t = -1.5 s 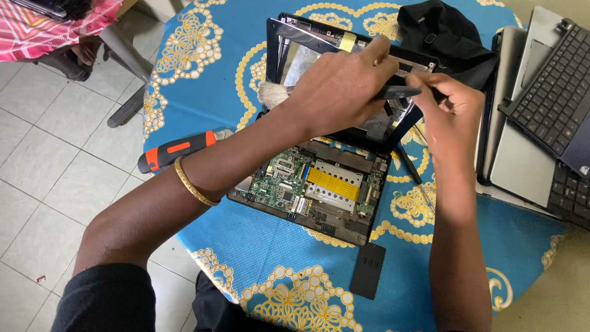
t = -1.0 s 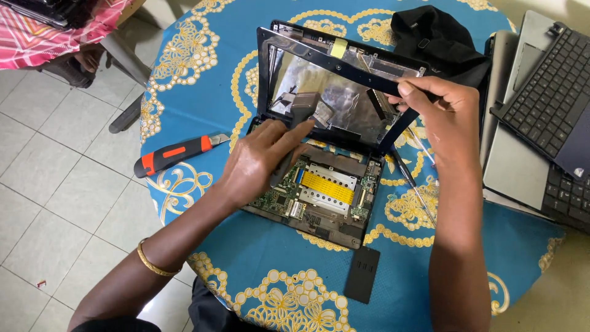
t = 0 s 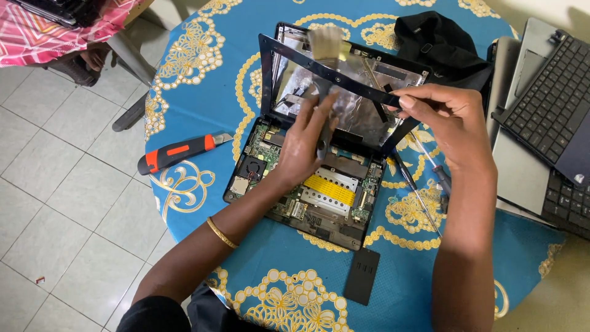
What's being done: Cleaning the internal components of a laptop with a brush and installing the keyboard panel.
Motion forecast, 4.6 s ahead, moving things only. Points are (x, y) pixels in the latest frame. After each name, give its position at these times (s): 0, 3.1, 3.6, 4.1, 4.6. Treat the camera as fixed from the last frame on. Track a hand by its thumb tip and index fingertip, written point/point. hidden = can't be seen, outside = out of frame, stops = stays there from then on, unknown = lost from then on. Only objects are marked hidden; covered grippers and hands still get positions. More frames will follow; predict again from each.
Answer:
black-handled paintbrush: (324, 90) hidden (369, 66) (423, 78) (421, 86)
black screen bezel frame: (337, 79) (319, 97) (347, 114) (374, 123) (349, 142)
right hand: (402, 103)/(396, 90) (385, 148)/(377, 134) (377, 157)/(370, 142) (381, 164)/(370, 141) (373, 201)/(362, 160)

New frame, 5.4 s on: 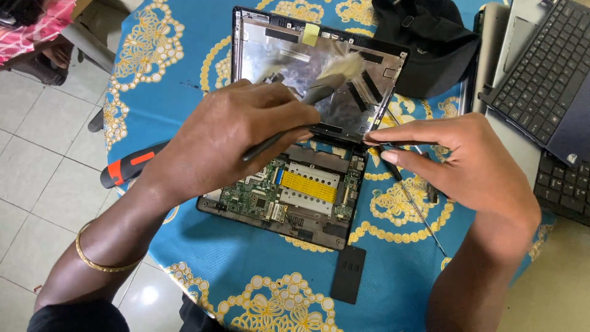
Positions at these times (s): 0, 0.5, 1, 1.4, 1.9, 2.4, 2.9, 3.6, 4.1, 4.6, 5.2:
black-handled paintbrush: (309, 100) (250, 81) (244, 102) (248, 127) (242, 122) (214, 115) (322, 180) (347, 167) (348, 166) (275, 144) (238, 155)
black screen bezel frame: (323, 132) (274, 116) (253, 161) (253, 161) (253, 161) (253, 161) (267, 144) (272, 148) (268, 152) (266, 148) (251, 156)
left hand: (307, 132)/(317, 121) (246, 111)/(255, 96) (230, 130)/(243, 122) (220, 163)/(241, 156) (225, 160)/(241, 148) (197, 180)/(215, 161) (288, 200)/(319, 202) (329, 189)/(345, 185) (322, 192)/(337, 187) (267, 185)/(278, 179) (242, 190)/(256, 187)
right hand: (388, 158)/(371, 134) (407, 136)/(393, 117) (385, 91)/(393, 74) (387, 113)/(408, 86) (384, 125)/(401, 99) (371, 164)/(391, 87) (370, 172)/(399, 60) (370, 171)/(392, 65) (368, 175)/(391, 64) (372, 173)/(396, 64) (370, 171)/(390, 65)

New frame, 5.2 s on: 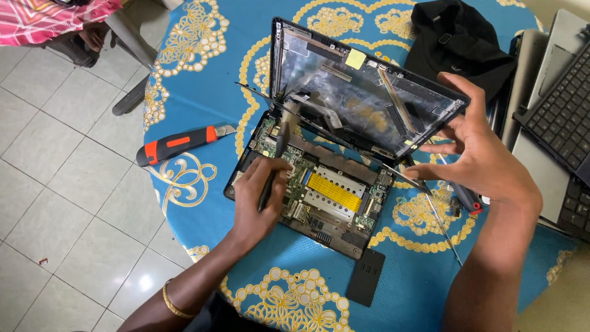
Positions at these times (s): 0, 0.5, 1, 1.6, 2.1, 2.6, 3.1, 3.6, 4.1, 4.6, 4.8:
black-handled paintbrush: (282, 143) (301, 159) (268, 128) (292, 107) (301, 102) (360, 139) (320, 102) (352, 127) (304, 108) (277, 91) (258, 96)
black screen bezel frame: (326, 135) (323, 141) (326, 141) (317, 147) (323, 147) (320, 142) (327, 146) (320, 146) (314, 148) (312, 146) (306, 144)
left hand: (282, 177)/(294, 176) (280, 167)/(297, 167) (282, 167)/(289, 156) (301, 153)/(308, 139) (316, 150)/(323, 135) (342, 174)/(356, 152) (283, 136)/(303, 122) (311, 148)/(330, 138) (278, 145)/(291, 126) (265, 132)/(270, 107) (257, 134)/(259, 106)

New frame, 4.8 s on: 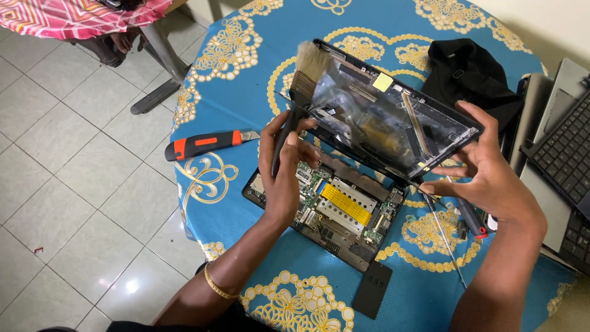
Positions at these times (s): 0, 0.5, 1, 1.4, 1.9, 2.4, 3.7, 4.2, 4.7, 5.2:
black-handled paintbrush: (297, 106) (303, 136) (304, 122) (310, 123) (310, 124) (387, 154) (411, 183) (423, 173) (406, 185) (408, 175)
black screen bezel frame: (348, 148) (348, 149) (349, 149) (347, 150) (350, 151) (346, 144) (356, 144) stops
opened laptop with foil-lined lid: (351, 153) (351, 154) (352, 154) (352, 156) (354, 156) (351, 151) (368, 154) (374, 154) stops
left hand: (293, 139)/(295, 115) (309, 161)/(304, 150) (312, 155)/(310, 140) (321, 154)/(316, 134) (321, 152)/(315, 133) (372, 197)/(380, 173) (398, 213)/(397, 196) (406, 206)/(403, 193) (388, 208)/(392, 197) (390, 208)/(391, 192)
right hand: (427, 187)/(458, 103) (427, 187)/(461, 102) (427, 189)/(459, 105) (427, 189)/(459, 105) (430, 189)/(462, 105) (424, 187)/(457, 104) (428, 188)/(469, 100) stops

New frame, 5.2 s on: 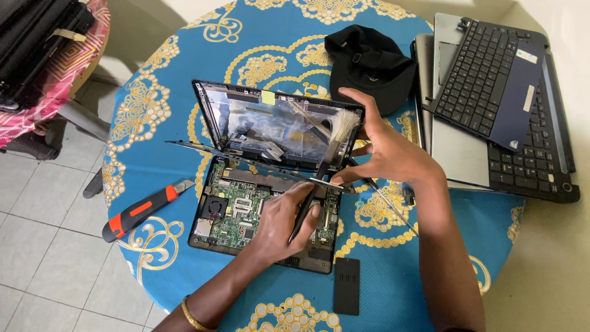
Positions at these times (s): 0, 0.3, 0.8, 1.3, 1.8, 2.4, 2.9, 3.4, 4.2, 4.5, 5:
black-handled paintbrush: (320, 173) (315, 191) (304, 177) (292, 193) (291, 178) (278, 172) (296, 196) (221, 199) (206, 196) (194, 201) (163, 195)
left hand: (314, 211)/(313, 195) (304, 216)/(308, 203) (295, 210)/(297, 191) (281, 216)/(283, 210) (281, 210)/(285, 200) (278, 209)/(277, 195) (286, 212)/(290, 206) (225, 217)/(225, 212) (203, 206)/(204, 204) (192, 215)/(193, 210) (182, 238)/(166, 226)

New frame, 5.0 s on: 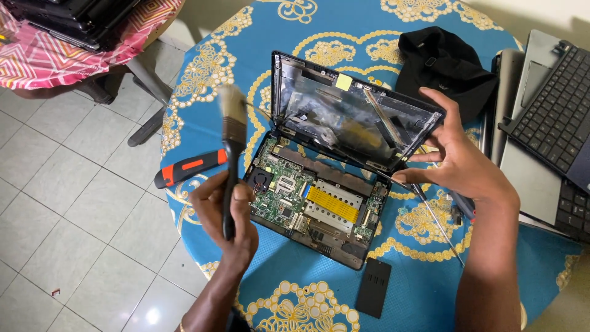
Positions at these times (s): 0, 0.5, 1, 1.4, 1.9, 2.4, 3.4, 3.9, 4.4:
black-handled paintbrush: (233, 152) (293, 180) (257, 169) (375, 246) (356, 225) (365, 211) (292, 180) (297, 163) (308, 154)
left hand: (243, 196)/(228, 182) (291, 231)/(288, 216) (275, 215)/(261, 200) (349, 281)/(354, 273) (344, 252)/(348, 246) (358, 226)/(363, 221) (273, 202)/(289, 193) (283, 187)/(288, 175) (291, 183)/(294, 169)

